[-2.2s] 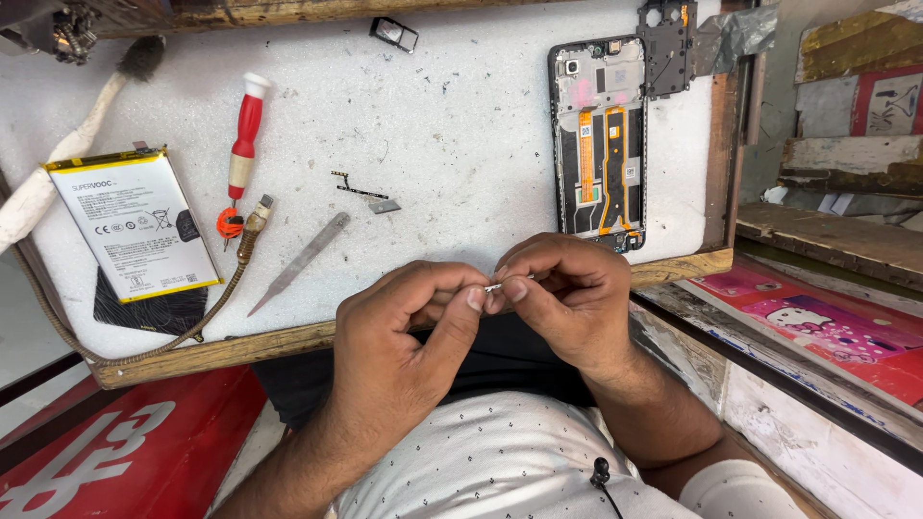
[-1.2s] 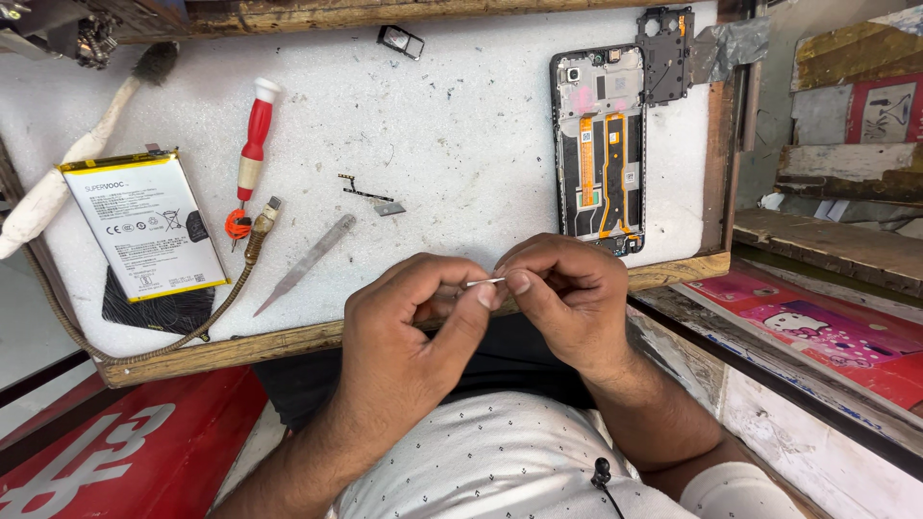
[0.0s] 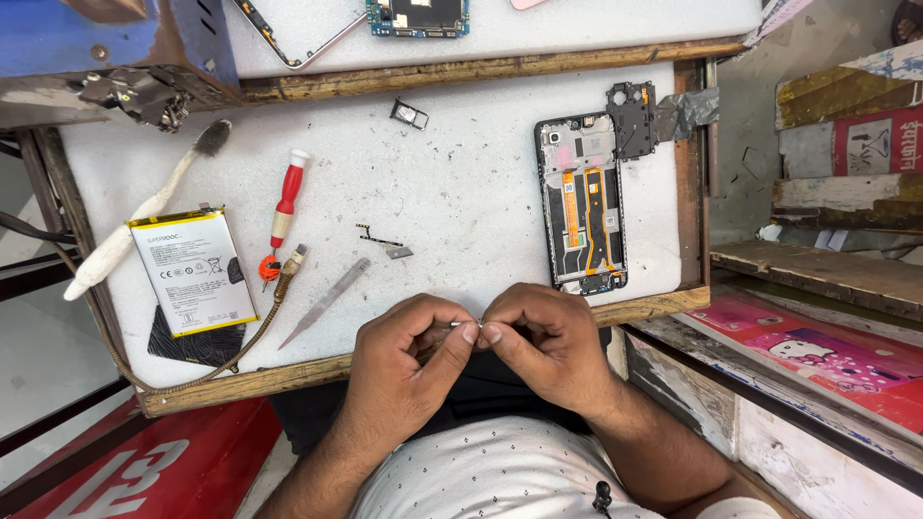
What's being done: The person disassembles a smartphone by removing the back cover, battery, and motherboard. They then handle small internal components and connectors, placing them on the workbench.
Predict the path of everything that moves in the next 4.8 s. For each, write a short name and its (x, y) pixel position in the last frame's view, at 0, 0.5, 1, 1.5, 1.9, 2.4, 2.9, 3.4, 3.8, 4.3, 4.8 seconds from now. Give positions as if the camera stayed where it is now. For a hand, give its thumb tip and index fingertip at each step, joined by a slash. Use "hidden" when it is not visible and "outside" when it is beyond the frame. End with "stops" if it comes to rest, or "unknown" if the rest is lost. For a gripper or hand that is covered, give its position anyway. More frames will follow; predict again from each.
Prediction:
thin silver-white flex cable strip: (464, 323) (463, 320) (468, 316) (465, 311) (470, 311) (419, 317) (71, 357) (83, 353) (102, 358) (134, 371) (225, 343)
opened phone chassis with orange cables: (581, 203) (581, 203) (581, 203) (581, 203) (581, 203) (581, 203) (581, 203) (581, 203) (581, 203) (581, 203) (656, 225)
wooden drawer with white foam lining: (402, 225) (402, 225) (402, 225) (402, 225) (402, 225) (402, 225) (402, 225) (392, 242) (392, 248) (388, 236) (388, 236)
left hand: (470, 333)/(470, 333) (461, 328)/(464, 328) (444, 314)/(459, 316) (428, 307)/(455, 303) (454, 313)/(461, 312) (391, 330)/(398, 323) (51, 378)/(59, 380) (57, 370)/(75, 374) (75, 374)/(95, 383) (98, 399)/(110, 398) (205, 361)/(199, 360)
right hand: (488, 330)/(490, 337) (487, 325)/(487, 334) (495, 318)/(479, 324) (492, 315)/(485, 325) (489, 316)/(485, 324) (505, 320)/(484, 314) (734, 219)/(744, 188) (672, 251)/(718, 196) (666, 264)/(722, 211) (535, 301)/(566, 225) (672, 296)/(756, 177)

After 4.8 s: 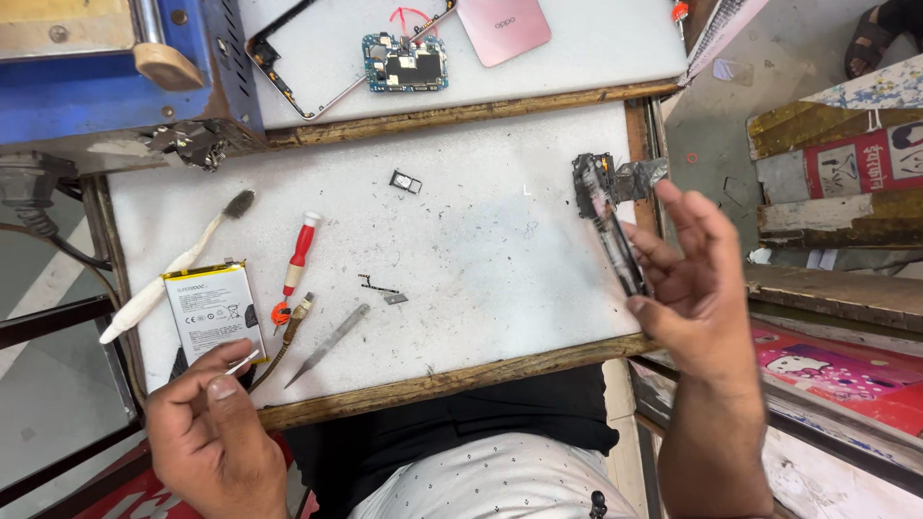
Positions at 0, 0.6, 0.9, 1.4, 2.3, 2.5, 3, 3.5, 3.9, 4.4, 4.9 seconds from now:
thin silver-white flex cable strip: (241, 363) (325, 352) (342, 351) (444, 344) (477, 337) (484, 332) (545, 312) (557, 309) (536, 318) (506, 347) (511, 338)
opened phone chassis with orange cables: (611, 238) (565, 293) (526, 315) (520, 298) stops
tiny white adhesive piece: (526, 192) (526, 192) (526, 192) (526, 192) (526, 192) (526, 192) (526, 192) (511, 242) (497, 289) (483, 292) hidden
left hand: (224, 379)/(219, 380) (318, 357)/(312, 353) (331, 358)/(327, 354) (426, 351)/(433, 340) (478, 350)/(489, 338) (480, 353)/(480, 337) (497, 255)/(502, 241) (499, 186)/(510, 181) (490, 291)/(493, 296) (480, 306)/(474, 304) (475, 336)/(485, 316)
right hand: (634, 299)/(690, 191) (598, 365)/(590, 279) (577, 360)/(519, 319) (507, 351)/(489, 313) (493, 355)/(474, 343) (510, 350)/(497, 327) (566, 315)/(559, 310) (581, 306)/(574, 303) (555, 312)/(544, 310) (527, 340)/(516, 339) (527, 322)/(516, 328)

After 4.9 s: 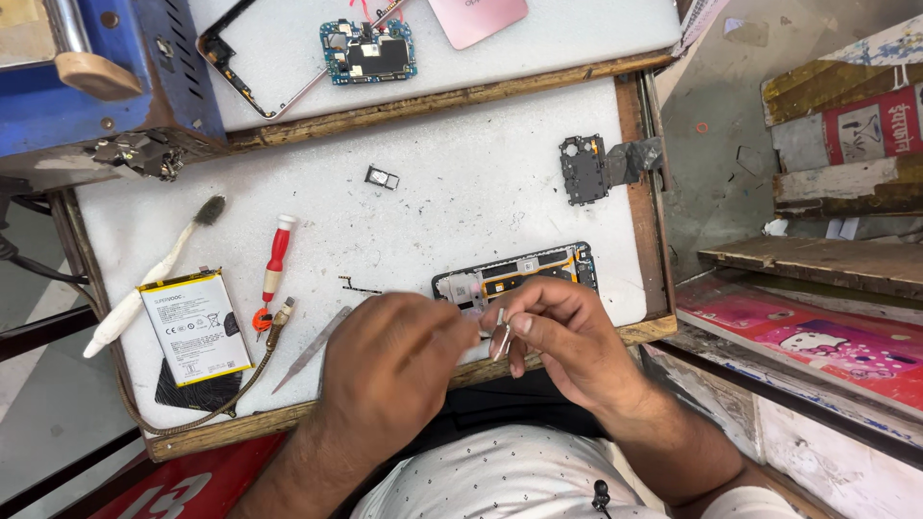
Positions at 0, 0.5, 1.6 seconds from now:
thin silver-white flex cable strip: (503, 334) (505, 371) (488, 369)
left hand: (459, 337)/(467, 317) (477, 355)/(476, 350) (478, 345)/(482, 346)
right hand: (520, 318)/(509, 323) (517, 346)/(503, 353) (502, 371)/(495, 366)

